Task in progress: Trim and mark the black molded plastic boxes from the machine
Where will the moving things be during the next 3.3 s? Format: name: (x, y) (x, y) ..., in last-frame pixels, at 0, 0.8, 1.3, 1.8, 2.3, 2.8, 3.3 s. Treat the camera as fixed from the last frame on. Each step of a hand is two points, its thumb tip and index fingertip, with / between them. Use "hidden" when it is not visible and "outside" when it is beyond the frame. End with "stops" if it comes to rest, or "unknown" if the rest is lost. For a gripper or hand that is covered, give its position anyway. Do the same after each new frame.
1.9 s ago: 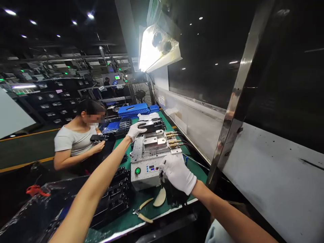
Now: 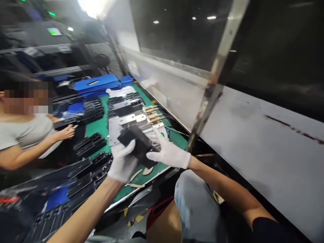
black molded plastic box: (139, 144) (130, 118) (131, 122) stops
black molded plastic box: hidden (118, 105) (118, 105) (122, 109) (120, 113) stops
left hand: (135, 140)/(134, 131) (120, 113)/(123, 114) (109, 97)/(111, 104) (124, 99)/(122, 104) (117, 151)/(114, 157) (122, 150)/(111, 155) (150, 204)/(139, 212)
right hand: (150, 152)/(153, 128) (133, 121)/(123, 110) (121, 93)/(126, 91) (121, 99)/(133, 101) (153, 140)/(158, 139) (158, 134)/(161, 131) (150, 150)/(157, 152)

